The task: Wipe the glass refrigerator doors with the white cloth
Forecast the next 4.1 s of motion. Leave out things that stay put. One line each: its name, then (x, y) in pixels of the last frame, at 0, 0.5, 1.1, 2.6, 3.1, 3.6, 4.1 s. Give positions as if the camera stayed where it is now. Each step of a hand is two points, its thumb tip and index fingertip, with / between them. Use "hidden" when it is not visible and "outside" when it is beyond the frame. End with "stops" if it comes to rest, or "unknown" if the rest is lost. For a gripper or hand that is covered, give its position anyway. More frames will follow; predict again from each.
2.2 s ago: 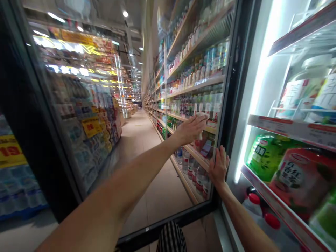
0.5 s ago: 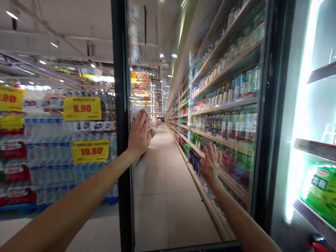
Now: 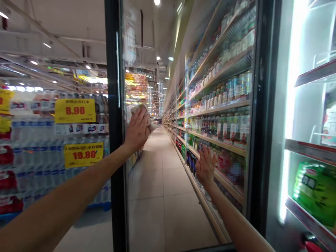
white cloth: (144, 118) (160, 120) (170, 128) (225, 138) (214, 142) (208, 145) (219, 128)
left hand: (149, 129)/(153, 117) (161, 127)/(167, 118) (160, 136)/(158, 118) (166, 147)/(165, 132) stops
right hand: (199, 161)/(200, 149) (199, 162)/(200, 150) (167, 134)/(167, 121) (217, 146)/(219, 136) (205, 152)/(207, 142) (203, 156)/(204, 146) (214, 139)/(213, 130)

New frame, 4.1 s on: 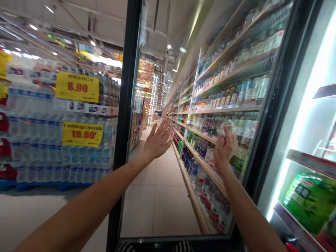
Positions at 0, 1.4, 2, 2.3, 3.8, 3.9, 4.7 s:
white cloth: (228, 128) (136, 164) (173, 146) (170, 173) (205, 166) (223, 167) (186, 175)
right hand: (221, 138)/(222, 128) (143, 166)/(132, 161) (175, 158)/(170, 149) (174, 177)/(170, 168) (197, 176)/(197, 166) (208, 173)/(212, 164) (188, 187)/(184, 176)

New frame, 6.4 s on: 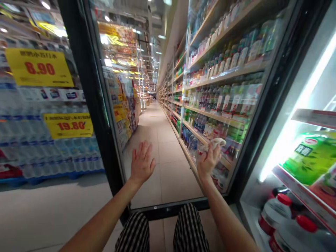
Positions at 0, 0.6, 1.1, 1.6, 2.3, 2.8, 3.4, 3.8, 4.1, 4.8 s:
white cloth: (215, 145) (155, 153) (151, 139) (141, 123) (128, 55) (136, 17) (180, 41) (151, 27) (135, 18) (175, 69)
left hand: (153, 157)/(152, 145) (136, 163)/(131, 149) (150, 148)/(145, 132) (140, 117)/(135, 107) (146, 63)/(129, 35) (156, 37)/outside (179, 50)/(173, 21) (157, 39)/(144, 2) (149, 35)/outside (175, 78)/(175, 57)
right hand: (201, 154)/(205, 144) (159, 161)/(153, 155) (152, 155)/(148, 149) (177, 135)/(174, 125) (196, 92)/(199, 75) (221, 92)/(229, 76) (217, 97)/(225, 82) (203, 105)/(209, 89) (199, 108)/(204, 92) (199, 110)/(203, 95)

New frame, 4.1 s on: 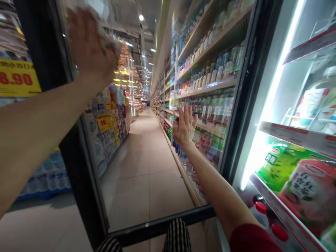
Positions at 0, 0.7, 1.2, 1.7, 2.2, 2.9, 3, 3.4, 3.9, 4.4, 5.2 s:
white cloth: (108, 43) (148, 88) (159, 115) (159, 108) (141, 85) (226, 81) (206, 77) (238, 91) (226, 90) (234, 106) (164, 111)
left hand: (122, 58)/(105, 28) (148, 96)/(148, 77) (151, 114)/(158, 99) (153, 110)/(162, 96) (147, 105)/(141, 74) (133, 101)/(113, 69) (134, 101)/(114, 69) (132, 102)/(115, 72) (134, 104)/(121, 79) (143, 113)/(134, 89) (145, 119)/(140, 98)
right hand: (175, 122)/(179, 108) (176, 124)/(178, 110) (176, 125)/(178, 111) (176, 124)/(178, 111) (146, 102)/(145, 82) (212, 90)/(213, 81) (197, 89)/(199, 81) (222, 96)/(226, 86) (207, 99)/(212, 88) (220, 111)/(226, 102) (169, 128)/(162, 118)

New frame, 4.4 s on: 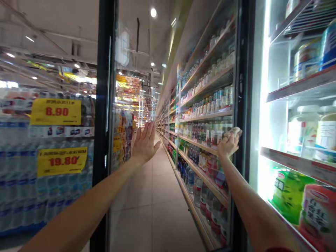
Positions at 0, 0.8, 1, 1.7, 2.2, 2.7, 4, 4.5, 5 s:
white cloth: (234, 134) (175, 139) (224, 137) (177, 145) (184, 148) (184, 153) (165, 142) (149, 148) (129, 163)
left hand: (159, 141)/(156, 125) (161, 145)/(159, 130) (161, 148)/(160, 133) (163, 152)/(162, 137) (163, 156)/(164, 142) (163, 157)/(163, 143) (142, 162)/(141, 147) (132, 164)/(129, 148) (123, 167)/(118, 150)
right hand: (222, 137)/(226, 130) (180, 153)/(174, 144) (211, 144)/(214, 135) (185, 156)/(181, 147) (188, 160)/(185, 150) (187, 165)/(183, 156) (171, 153)/(165, 144) (159, 153)/(151, 146) (143, 164)/(132, 162)

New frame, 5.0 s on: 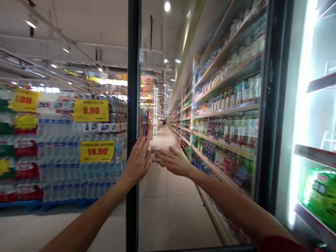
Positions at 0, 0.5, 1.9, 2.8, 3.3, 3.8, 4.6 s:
white cloth: (155, 154) (148, 149) (198, 151) (241, 150) (242, 157) (236, 153) (198, 157)
left hand: (151, 157)/(149, 141) (143, 158)/(139, 144) (173, 162)/(173, 149) (174, 162)/(174, 149) stops
right hand: (167, 156)/(158, 153) (155, 157)/(148, 153) (203, 165)/(196, 159) (230, 160)/(232, 150) (231, 166)/(235, 157) (223, 165)/(226, 155) (200, 170)/(196, 162)

